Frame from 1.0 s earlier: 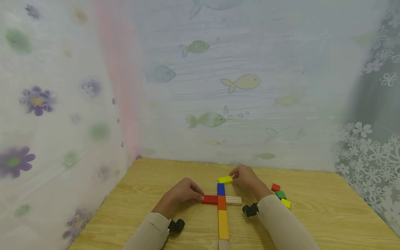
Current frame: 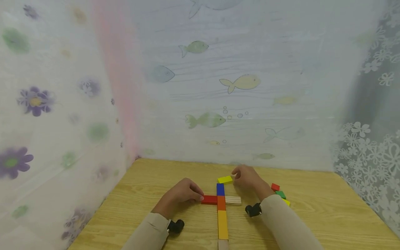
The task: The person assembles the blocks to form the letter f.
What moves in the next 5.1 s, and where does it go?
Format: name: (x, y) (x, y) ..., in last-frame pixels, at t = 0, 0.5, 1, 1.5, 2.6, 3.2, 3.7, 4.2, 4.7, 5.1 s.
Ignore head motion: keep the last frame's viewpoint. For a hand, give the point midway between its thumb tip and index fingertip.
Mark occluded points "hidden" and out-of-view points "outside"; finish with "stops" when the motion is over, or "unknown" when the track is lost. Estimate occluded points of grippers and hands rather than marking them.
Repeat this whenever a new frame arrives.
right hand: (232, 179) (233, 179) (232, 179) (238, 175) (269, 179) (272, 183) stops

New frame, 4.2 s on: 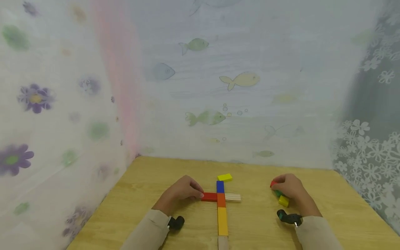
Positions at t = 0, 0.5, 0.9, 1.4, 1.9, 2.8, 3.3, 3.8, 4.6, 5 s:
small red block: (273, 184) (272, 183) (272, 181) (266, 175) (260, 173) (245, 175) (241, 177) (239, 177) stops
right hand: (271, 184) (271, 183) (271, 181) (266, 176) (258, 174) (245, 176) (241, 178) (239, 178) (236, 177) (235, 177)

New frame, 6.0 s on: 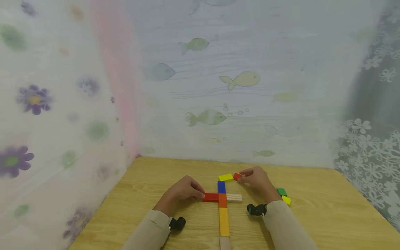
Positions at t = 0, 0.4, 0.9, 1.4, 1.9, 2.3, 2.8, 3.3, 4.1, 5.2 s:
right hand: (236, 177) (239, 175) (252, 173) (267, 179) (277, 185) (279, 188) stops

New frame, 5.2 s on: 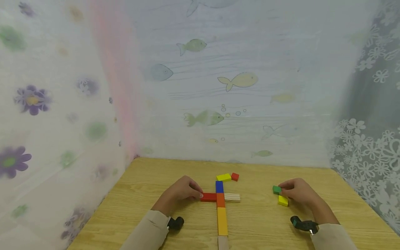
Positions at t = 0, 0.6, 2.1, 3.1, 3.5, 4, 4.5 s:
small green block: (277, 190) (274, 186) (255, 179) (246, 180) stops
right hand: (277, 189) (275, 186) (256, 181) (247, 182) stops

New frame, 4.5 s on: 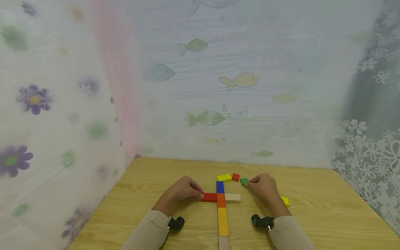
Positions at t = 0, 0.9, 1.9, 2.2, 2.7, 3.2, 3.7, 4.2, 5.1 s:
right hand: (246, 185) (245, 183) (245, 184) (244, 184) (245, 184) (245, 184) (245, 183) (244, 182) (260, 186)

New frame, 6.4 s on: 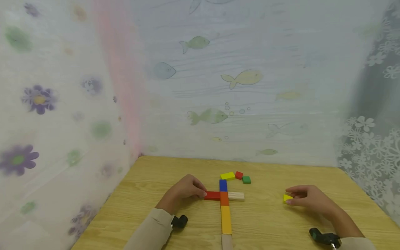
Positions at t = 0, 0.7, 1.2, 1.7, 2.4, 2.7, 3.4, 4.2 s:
small yellow block: (288, 199) (288, 199) (287, 199) (287, 198) (285, 198) (283, 195) (273, 187) (260, 181)
right hand: (285, 196) (286, 199) (285, 201) (285, 199) (283, 199) (280, 197) (270, 189) (257, 183)

